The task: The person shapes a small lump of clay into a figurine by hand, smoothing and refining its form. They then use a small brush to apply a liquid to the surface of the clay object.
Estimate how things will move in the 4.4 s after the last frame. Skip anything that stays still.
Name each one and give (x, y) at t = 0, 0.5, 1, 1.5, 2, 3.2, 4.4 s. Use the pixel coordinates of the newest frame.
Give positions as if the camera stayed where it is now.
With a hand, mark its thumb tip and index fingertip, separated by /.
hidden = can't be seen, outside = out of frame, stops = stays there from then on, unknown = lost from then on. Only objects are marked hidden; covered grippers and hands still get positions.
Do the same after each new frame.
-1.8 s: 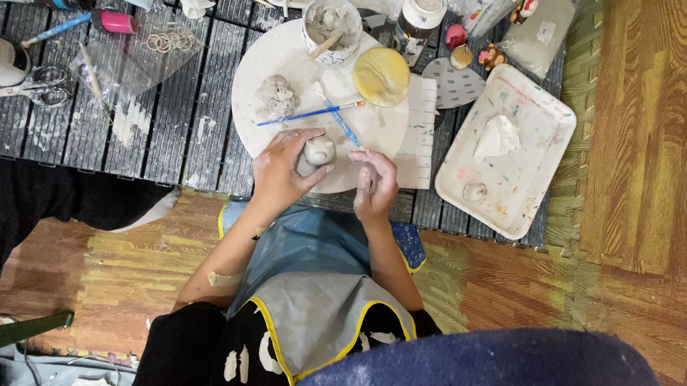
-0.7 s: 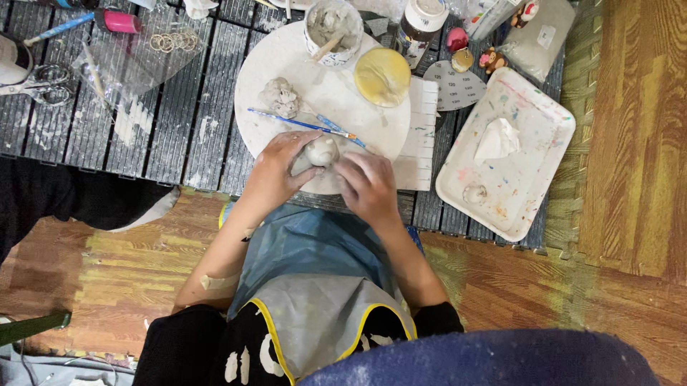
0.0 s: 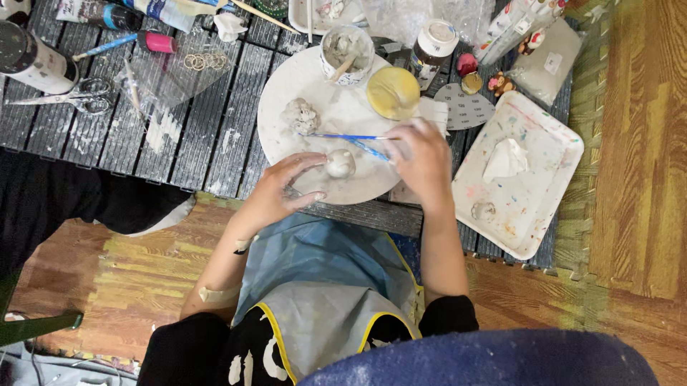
thin dark blue paintbrush: (349, 137) (528, 187) (405, 175) (407, 174) (422, 170) (385, 216) (383, 214)
left hand: (323, 198)/(325, 161) (333, 187)/(335, 132) (323, 193)/(339, 137) (345, 184)/(346, 142) (345, 184)/(346, 138) (342, 187)/(334, 136) (328, 187)/(338, 139)
right hand: (388, 145)/(392, 139) (474, 202)/(466, 197) (365, 179)/(364, 176) (369, 174)/(376, 170) (382, 165)/(385, 162) (363, 190)/(369, 189) (355, 197)/(357, 194)

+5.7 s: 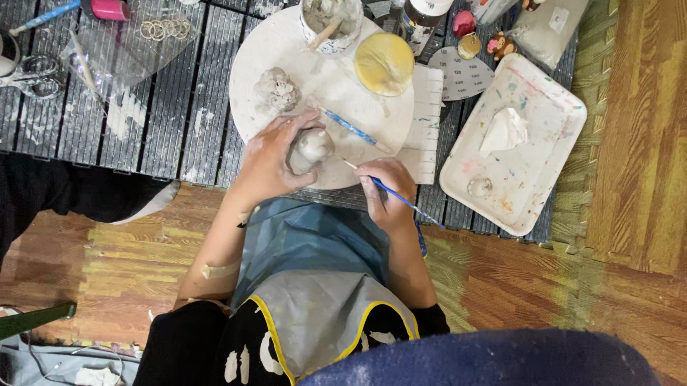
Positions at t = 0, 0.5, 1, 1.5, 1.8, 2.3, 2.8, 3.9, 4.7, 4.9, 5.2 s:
small gray clay figurine: (312, 146) (316, 148) (311, 156) (308, 158) (299, 156) (285, 148) (284, 146) (286, 168) stops
thin dark blue paintbrush: (393, 193) (374, 179) (360, 182) (343, 199) (346, 202) (350, 182) (350, 186) (413, 153) outside outside (389, 97)
round white turntable: (322, 98) (322, 98) (322, 98) (319, 105) (318, 106) (316, 117) stops
left hand: (316, 171)/(317, 111) (323, 175)/(315, 113) (312, 183)/(306, 114) (320, 175)/(291, 127) (321, 171)/(279, 115) (299, 168)/(268, 102) (301, 165)/(275, 107) (296, 183)/(266, 131) (292, 215)/(284, 203) (285, 202)/(276, 189) (263, 163)/(254, 148)
right hand: (363, 173)/(359, 172) (354, 162)/(360, 157) (335, 178)/(350, 165) (321, 192)/(335, 178) (323, 192)/(341, 179) (348, 176)/(341, 159) (345, 173)/(335, 165) (390, 141)/(372, 137) outside outside (399, 100)/(398, 95)

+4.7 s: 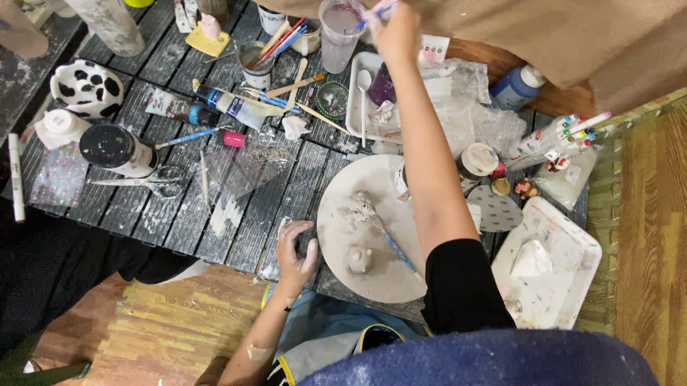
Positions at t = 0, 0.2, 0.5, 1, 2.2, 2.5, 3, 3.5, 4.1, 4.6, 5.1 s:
thin dark blue paintbrush: (374, 15) (381, 10) (418, 139) (383, 205) (389, 217) (401, 223) (408, 213) (393, 209) (386, 217) (381, 211) (381, 203)
round white turntable: (384, 228) (384, 228) (384, 228) (363, 153) (363, 145) (365, 143) (361, 143) stops
left hand: (314, 239)/(307, 226) (308, 226)/(302, 213) (294, 187)/(288, 173) (313, 186)/(307, 161) (306, 182)/(307, 167) (312, 188)/(318, 179) (311, 187)/(310, 176) (298, 179)/(296, 158) stops
right hand: outside outside (428, 142)/(426, 138) (387, 200)/(382, 196) (397, 219)/(394, 216) (406, 223)/(399, 219) (413, 214)/(409, 209) (394, 206)/(390, 203) (380, 211)/(377, 209) (380, 210)/(378, 205) (382, 203)/(376, 199)

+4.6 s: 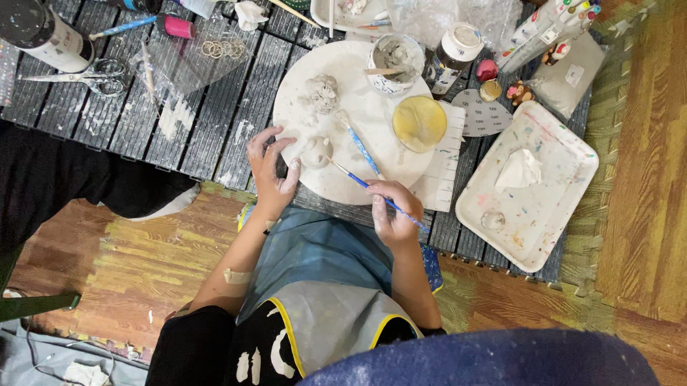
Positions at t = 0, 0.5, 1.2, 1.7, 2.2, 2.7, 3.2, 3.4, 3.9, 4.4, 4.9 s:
thin dark blue paintbrush: (376, 193) (376, 185) (363, 198) (370, 200) (371, 194) (374, 205) (384, 219) (394, 216) stops
left hand: (299, 160)/(292, 142) (297, 159)/(293, 140) (298, 160)/(294, 141) (299, 160)/(294, 141) (299, 162)/(294, 143) (296, 163)/(290, 145) (284, 152)/(269, 131) (293, 155)/(273, 131) stops
right hand: (375, 192)/(373, 187) (378, 186)/(371, 182) (366, 199)/(363, 194) (372, 198)/(367, 192) (374, 193)/(370, 187) (374, 204)/(370, 198) (381, 215)/(387, 211) (390, 213)/(394, 209) (391, 210)/(391, 208) stops

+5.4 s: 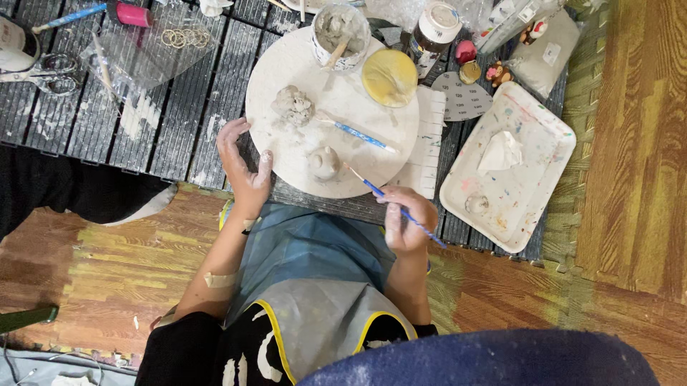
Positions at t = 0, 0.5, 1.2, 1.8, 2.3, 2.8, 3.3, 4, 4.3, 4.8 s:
thin dark blue paintbrush: (395, 205) (387, 194) (395, 190) (398, 192) (391, 193) (387, 193) (378, 194) (397, 205) (403, 201) (413, 201)
left hand: (271, 150)/(247, 127) (268, 149)/(246, 127) (271, 150)/(247, 128) (268, 149)/(246, 126) (269, 148)/(247, 126) (269, 148)/(246, 126) (269, 150)/(247, 129) (263, 155)/(252, 141) (262, 149)/(240, 127) (254, 150)/(242, 133)
right hand: (391, 201)/(390, 198) (380, 188)/(380, 187) (389, 181)/(387, 180) (392, 185)/(388, 184) (385, 187)/(379, 185) (379, 188)/(382, 185) (367, 183)/(372, 184) (389, 196)/(389, 194) (399, 193)/(396, 191) (409, 194)/(407, 187)

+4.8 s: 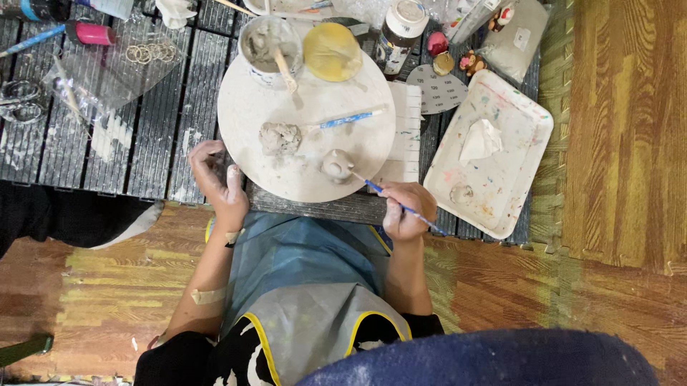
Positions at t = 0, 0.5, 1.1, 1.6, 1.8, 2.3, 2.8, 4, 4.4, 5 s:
thin dark blue paintbrush: (396, 202) (401, 196) (413, 194) (406, 198) (404, 192) (436, 183) (441, 195) (396, 152) (374, 109) (362, 113)
left hand: (234, 163)/(219, 147) (241, 160)/(221, 145) (244, 159)/(223, 144) (243, 160)/(223, 144) (245, 160)/(225, 144) (261, 173)/(239, 163) (275, 189)/(255, 185) (269, 185)/(255, 164) stops
right hand: (391, 195)/(389, 188) (400, 188)/(397, 186) (407, 185)/(405, 183) (401, 189)/(399, 187) (404, 183)/(401, 184) (433, 184)/(440, 179) (437, 191)/(438, 190) (378, 151)/(383, 150) (362, 122)/(371, 117) (354, 126)/(363, 124)

